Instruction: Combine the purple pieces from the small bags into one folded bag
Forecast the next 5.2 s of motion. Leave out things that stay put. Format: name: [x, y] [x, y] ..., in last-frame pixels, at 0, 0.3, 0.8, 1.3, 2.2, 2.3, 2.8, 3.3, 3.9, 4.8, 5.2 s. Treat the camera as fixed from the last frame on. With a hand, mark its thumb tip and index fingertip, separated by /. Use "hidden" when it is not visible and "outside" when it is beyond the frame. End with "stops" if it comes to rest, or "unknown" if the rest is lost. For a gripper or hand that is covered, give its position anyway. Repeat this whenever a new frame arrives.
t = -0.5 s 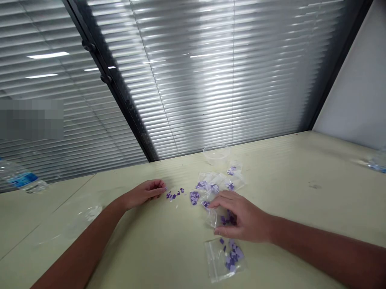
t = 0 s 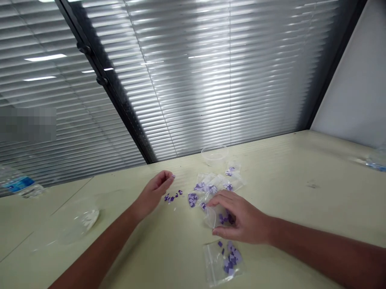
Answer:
small clear bag of purple pieces: [221, 218] [222, 211] [221, 214] [221, 212] [223, 197] [224, 197] hidden hidden hidden hidden hidden
clear zip bag of purple pieces: [223, 260] [223, 260] [223, 260] [223, 260] [223, 260] [223, 260] [223, 237] [213, 231] [218, 229] [219, 226] [218, 216]
left hand: [174, 179]/[172, 184] [210, 211]/[205, 217] [209, 213]/[206, 214] [208, 210]/[209, 210] [217, 248]/[218, 227] [219, 287]/[220, 234] [218, 253]/[208, 233] [213, 215]/[198, 226] [214, 216]/[203, 226] [221, 228]/[218, 227] [209, 215]/[210, 228]
right hand: [215, 236]/[209, 209] [215, 227]/[210, 202] [215, 230]/[209, 204] [215, 227]/[210, 203] [227, 194]/[221, 181] [231, 190]/[226, 175] [218, 221]/[217, 218] [214, 253]/[207, 215] [215, 252]/[206, 216] [216, 249]/[204, 216] [216, 230]/[208, 203]

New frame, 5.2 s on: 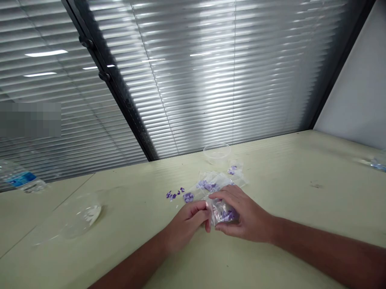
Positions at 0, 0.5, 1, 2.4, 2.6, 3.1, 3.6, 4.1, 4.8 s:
bunch of loose purple pieces: [175, 193] [175, 193] [175, 193] [180, 194] [176, 196] [176, 196] [175, 201] [174, 205] [172, 208]
left hand: [212, 212]/[212, 225] [216, 214]/[215, 226] [216, 217]/[210, 226] [174, 191]/[180, 195] [169, 186]/[174, 187] [172, 178]/[175, 185] [179, 182]/[185, 193] [187, 190]/[187, 205] [175, 180]/[178, 193]
right hand: [219, 228]/[211, 201] [220, 230]/[211, 204] [221, 239]/[212, 208] [218, 227]/[215, 206] stops

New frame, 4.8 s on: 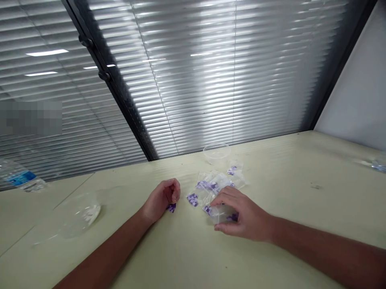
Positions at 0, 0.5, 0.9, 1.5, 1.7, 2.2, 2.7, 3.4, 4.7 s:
clear zip bag of purple pieces: [224, 214] [222, 217] [224, 218] [223, 218] [221, 219] [222, 220] [222, 216] [225, 204] [224, 230]
bunch of loose purple pieces: [171, 208] [171, 208] [174, 201] [172, 204] stops
left hand: [175, 180]/[178, 193] [177, 190]/[162, 202] [175, 202]/[169, 211] [173, 195]/[167, 209] [201, 207]/[194, 225] [210, 209]/[205, 227] [204, 211]/[203, 221] [211, 231]/[220, 206] [214, 241]/[223, 221]
right hand: [218, 230]/[213, 210] [218, 227]/[215, 209] [217, 228]/[214, 210] [218, 228]/[215, 209] [217, 231]/[214, 211] [217, 230]/[213, 213] [218, 228]/[214, 207] [223, 202]/[218, 201] [235, 177]/[234, 170]

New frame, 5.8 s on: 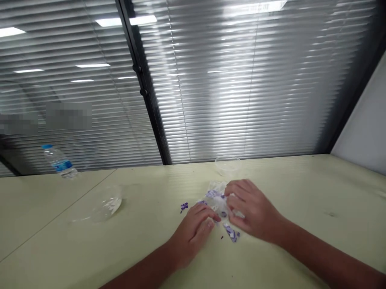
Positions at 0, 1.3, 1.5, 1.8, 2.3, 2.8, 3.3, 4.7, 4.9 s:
small clear bag of purple pieces: [229, 206] [225, 217] [225, 214] [226, 214] [227, 212] [226, 213] [227, 212] [237, 196] [241, 201]
left hand: [214, 222]/[220, 226] [188, 201]/[189, 201] [180, 205]/[185, 199] [184, 212]/[186, 204] [183, 201]/[183, 204] [210, 206]/[208, 218] [208, 206]/[215, 215] [196, 208]/[191, 215] [203, 224]/[212, 213]
right hand: [234, 208]/[233, 209] [219, 230]/[216, 210] [220, 224]/[217, 207] [221, 221]/[218, 205] [221, 221]/[219, 205] [219, 225]/[217, 204] [219, 225]/[217, 204] [237, 196]/[233, 182] [251, 180]/[249, 169]

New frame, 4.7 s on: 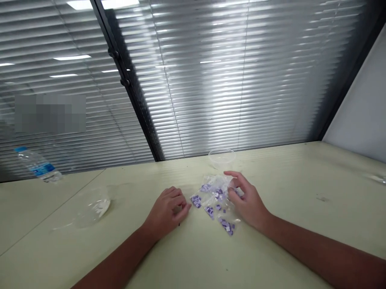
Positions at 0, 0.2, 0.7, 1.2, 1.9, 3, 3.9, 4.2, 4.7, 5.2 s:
small clear bag of purple pieces: [197, 201] [197, 201] [197, 201] [197, 201] [197, 201] [197, 201] [179, 223] [180, 220] [209, 208] [214, 217]
small clear bag with few purple pieces: [242, 186] [242, 186] [240, 173] [242, 177] [239, 180] [241, 174] stops
left hand: [189, 205]/[183, 212] [197, 221]/[205, 209] [193, 209]/[197, 205] [191, 206]/[197, 205] [194, 208]/[200, 196] [198, 216]/[205, 193] [182, 199]/[182, 201] [183, 207]/[171, 208] [195, 199]/[183, 212] [202, 208]/[194, 222]
right hand: [231, 190]/[226, 175] [245, 172]/[242, 162] [246, 170]/[251, 174] [246, 172]/[245, 173] [232, 179]/[232, 183] [221, 204]/[217, 199] [224, 194]/[225, 196] [224, 193]/[225, 196] [209, 219]/[208, 189] [209, 234]/[203, 207]

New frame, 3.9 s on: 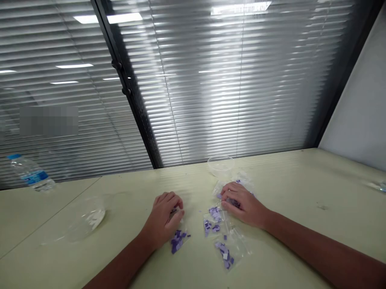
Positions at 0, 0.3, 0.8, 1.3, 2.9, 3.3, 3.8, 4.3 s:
small clear bag of purple pieces: [179, 235] [179, 232] [209, 219] [215, 229] hidden [222, 216] stops
left hand: [181, 209]/[181, 211] [182, 217]/[169, 219] [195, 209]/[182, 223] [201, 219]/[194, 234] [169, 205]/[175, 206] [165, 207]/[172, 207] [173, 209]/[181, 194] [172, 210]/[179, 217]
right hand: [224, 203]/[225, 205] [224, 201]/[225, 205] [209, 230]/[208, 198] [209, 247]/[203, 217] unknown

